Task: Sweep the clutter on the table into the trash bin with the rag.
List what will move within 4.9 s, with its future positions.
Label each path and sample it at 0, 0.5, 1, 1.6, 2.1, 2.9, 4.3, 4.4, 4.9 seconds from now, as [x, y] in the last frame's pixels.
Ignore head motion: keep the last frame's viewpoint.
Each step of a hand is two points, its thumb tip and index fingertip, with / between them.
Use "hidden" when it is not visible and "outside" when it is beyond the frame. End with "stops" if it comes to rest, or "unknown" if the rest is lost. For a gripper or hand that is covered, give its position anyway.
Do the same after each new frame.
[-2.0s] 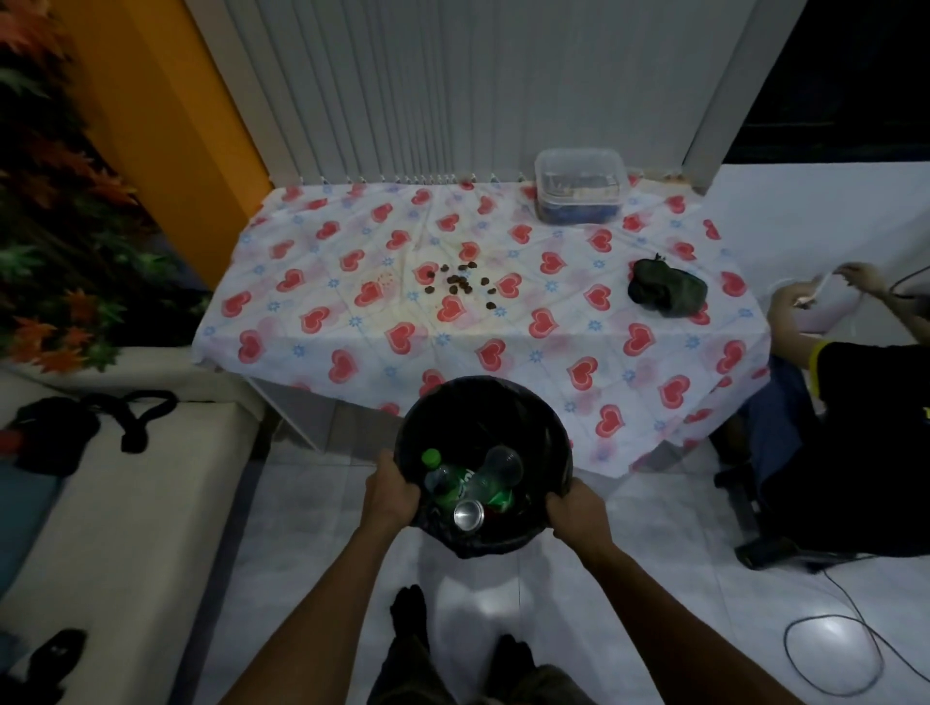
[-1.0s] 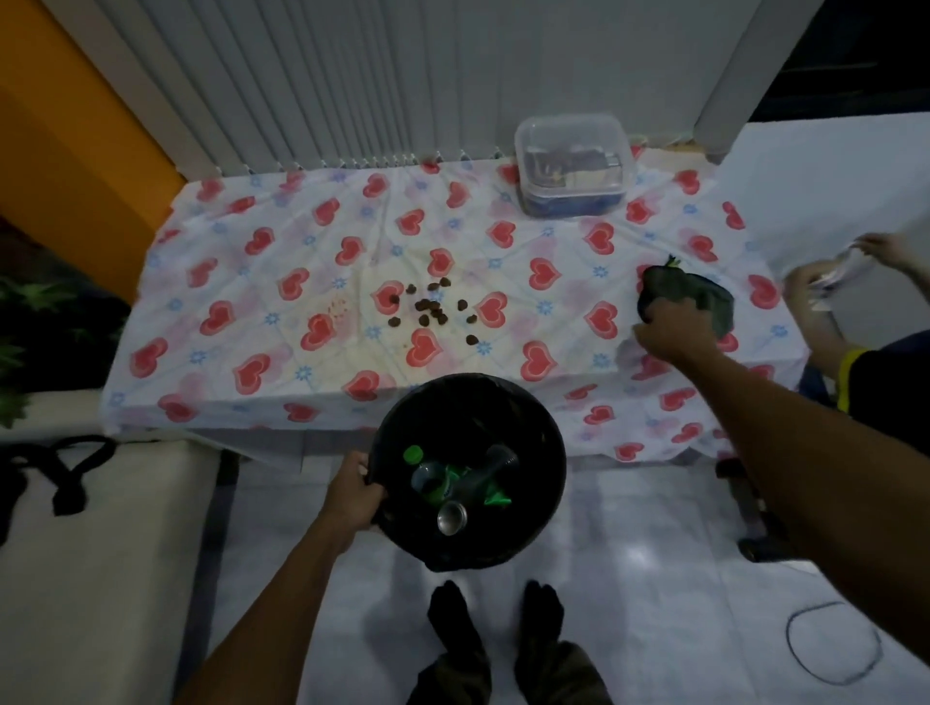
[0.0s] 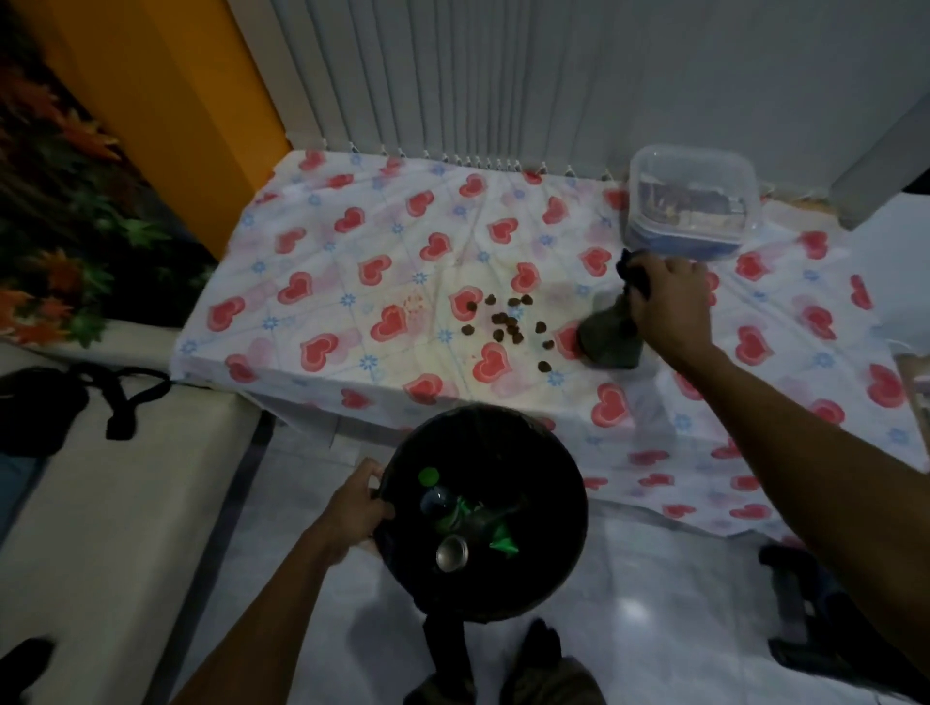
black trash bin: [481, 512] [475, 512] [483, 494] [476, 490] [474, 494] [458, 490] [480, 507] [484, 507] [494, 505]
dark green rag: [613, 323] [522, 276] [525, 284] [518, 365] [474, 425] [469, 349] [518, 451] [521, 454] [521, 490]
left hand: [385, 517]/[386, 491] [383, 515]/[386, 493] [396, 494]/[399, 472] [389, 488]/[394, 466] [390, 494]/[391, 471] [372, 492]/[376, 469] [402, 506]/[401, 485] [406, 505]/[405, 484] [422, 511]/[418, 490]
right hand: [634, 288]/[640, 266] [519, 281]/[511, 249] [507, 308]/[499, 289] [502, 399]/[490, 378] [491, 423]/[474, 401] [462, 390]/[453, 370] [547, 426]/[536, 413] [552, 427]/[540, 415] [547, 464]/[550, 458]

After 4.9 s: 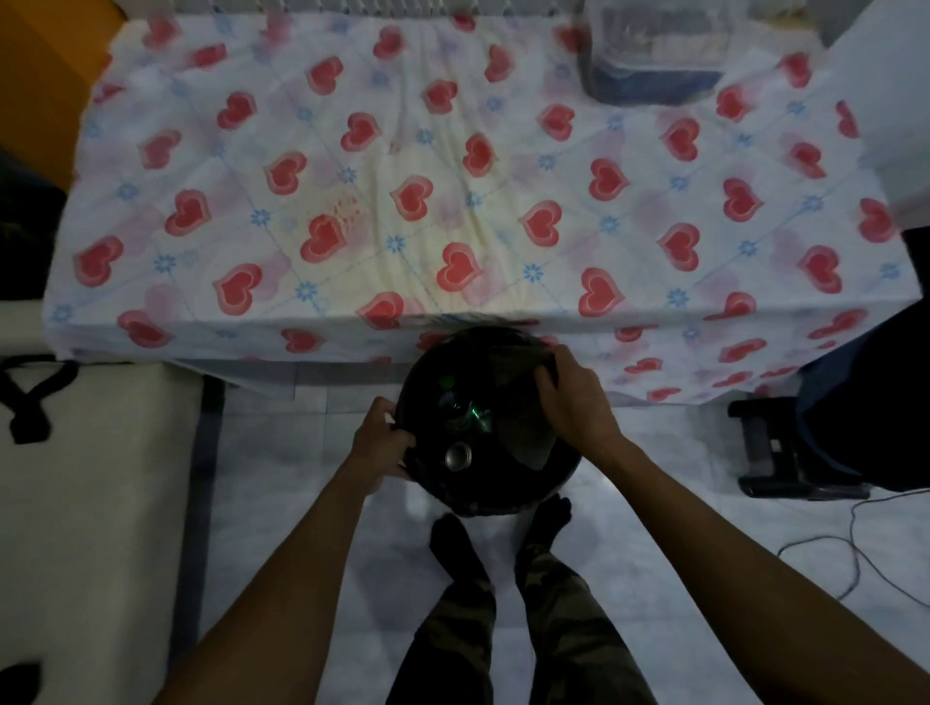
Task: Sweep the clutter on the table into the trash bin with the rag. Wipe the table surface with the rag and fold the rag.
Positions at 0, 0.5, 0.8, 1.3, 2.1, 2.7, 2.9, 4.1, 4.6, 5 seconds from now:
black trash bin: [488, 422] [468, 430] [452, 437] [441, 426] [431, 433] stops
dark green rag: [526, 400] [515, 429] [494, 426] [483, 418] [475, 414] [442, 374] [434, 337] [327, 250] [326, 227] [433, 216]
left hand: [409, 445]/[401, 424] [405, 457]/[399, 439] [403, 467]/[396, 453] [405, 449]/[393, 436] [404, 407]/[376, 406] [351, 355]/[315, 349] [353, 315]/[309, 303] [285, 283]/[252, 225] stops
right hand: [541, 366]/[542, 359] [528, 406]/[530, 408] [505, 407]/[504, 412] [490, 397]/[490, 400] [470, 402]/[474, 401] [457, 369]/[457, 375] [447, 319]/[451, 320] [257, 272]/[259, 260] [272, 237]/[266, 211] [400, 192]/[407, 166]

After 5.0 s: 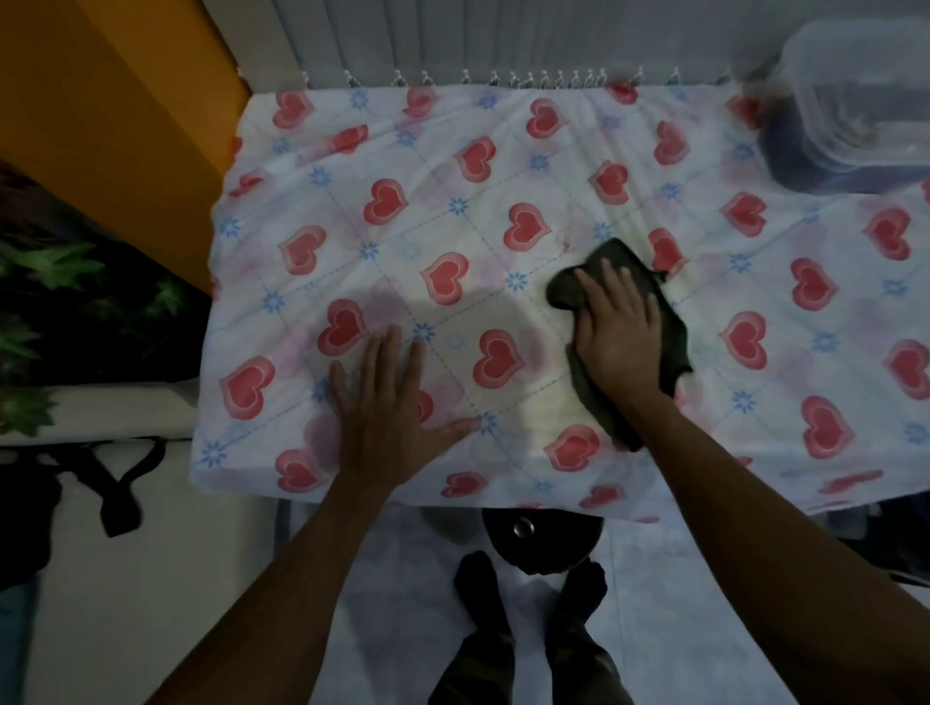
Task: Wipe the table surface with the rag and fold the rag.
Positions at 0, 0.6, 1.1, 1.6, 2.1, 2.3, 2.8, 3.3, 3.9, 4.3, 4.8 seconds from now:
dark green rag: [622, 337] [744, 380] [488, 303] [739, 348] [836, 387] [651, 311] [623, 276] outside [774, 240] [550, 288] [647, 241]
left hand: [476, 423]/[415, 346] [478, 428]/[418, 351] [497, 426]/[444, 345] [500, 421]/[445, 336] [503, 420]/[446, 337] [504, 420]/[449, 334] [498, 420]/[444, 334] [495, 424]/[432, 348] [518, 372]/[466, 306] [535, 350]/[485, 300] [563, 359]/[491, 282]
right hand: [584, 310]/[586, 277] [739, 338]/[713, 312] [471, 285]/[466, 258] [785, 324]/[792, 297] [855, 340]/[861, 320] [604, 318]/[588, 284] [612, 309]/[608, 275] outside [821, 226]/[792, 196] [492, 309]/[483, 275] [638, 264]/[639, 235]

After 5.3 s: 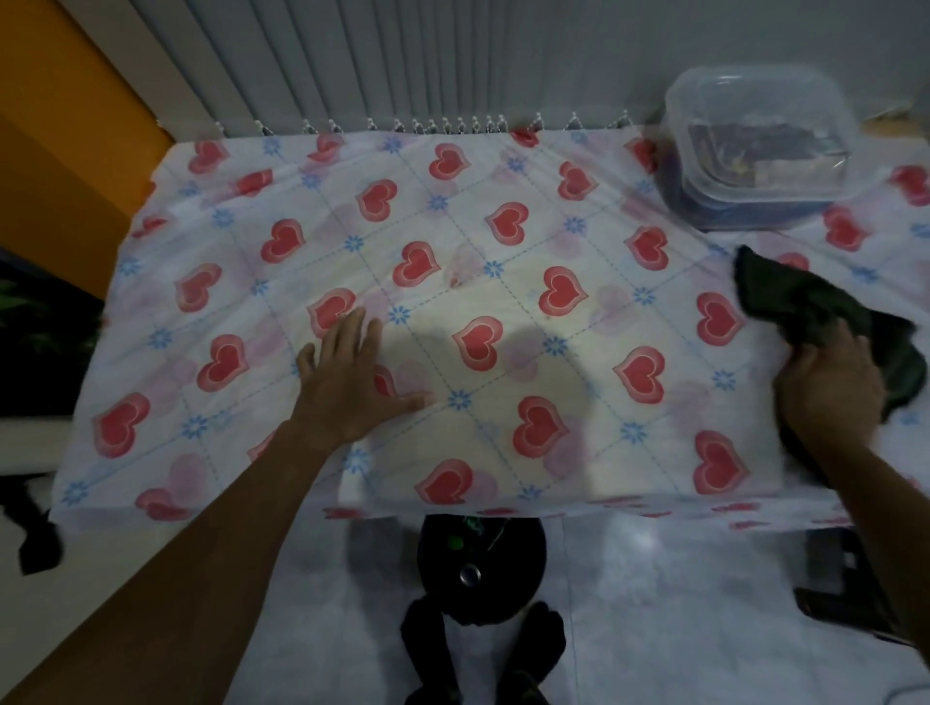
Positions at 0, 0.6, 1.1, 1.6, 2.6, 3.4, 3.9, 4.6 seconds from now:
dark green rag: [828, 331] [573, 292] [469, 295] [740, 314] [700, 380] [766, 358] [735, 388] [562, 412]
heart-patterned tablecloth: [494, 323] [494, 323] [494, 323] [494, 323] [509, 334] [507, 335] [516, 341] [509, 332]
left hand: [431, 396]/[373, 320] [431, 398]/[375, 320] [431, 396]/[377, 318] [432, 392]/[375, 315] [432, 394]/[375, 316] [431, 396]/[371, 314] [438, 401]/[401, 317] [522, 339]/[509, 347]
right hand: [816, 355]/[836, 341] [610, 289]/[587, 287] [455, 332]/[460, 303] [725, 339]/[737, 309] [663, 418]/[676, 385] [752, 389]/[759, 365] [676, 385]/[672, 377] [501, 400]/[486, 391]

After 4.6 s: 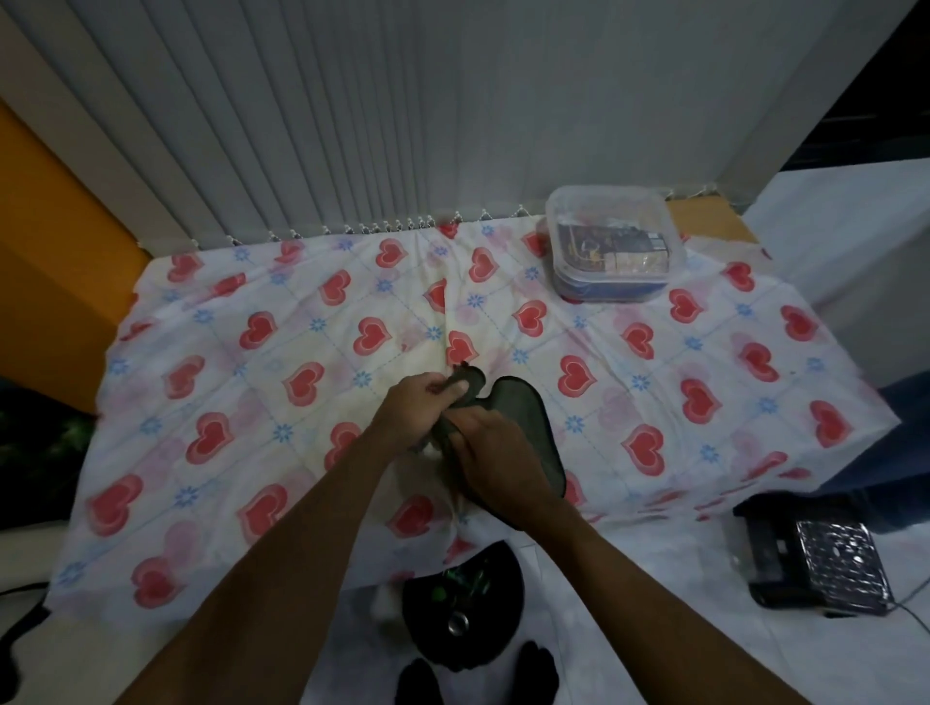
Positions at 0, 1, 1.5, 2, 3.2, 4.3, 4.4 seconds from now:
dark green rag: [501, 433] [540, 373] [660, 337] [687, 309] [719, 191] [813, 448] [793, 432]
left hand: [464, 383]/[456, 391] [566, 291]/[558, 286] [702, 280]/[690, 284] [713, 269]/[708, 269] [751, 112]/[735, 103] [755, 380]/[741, 374] [739, 356]/[720, 353]
right hand: [453, 430]/[442, 426] [654, 314]/[655, 312] [691, 268]/[700, 259] [696, 242]/[705, 229] [735, 206]/[728, 207] [926, 355]/[909, 349] [888, 336]/[872, 330]

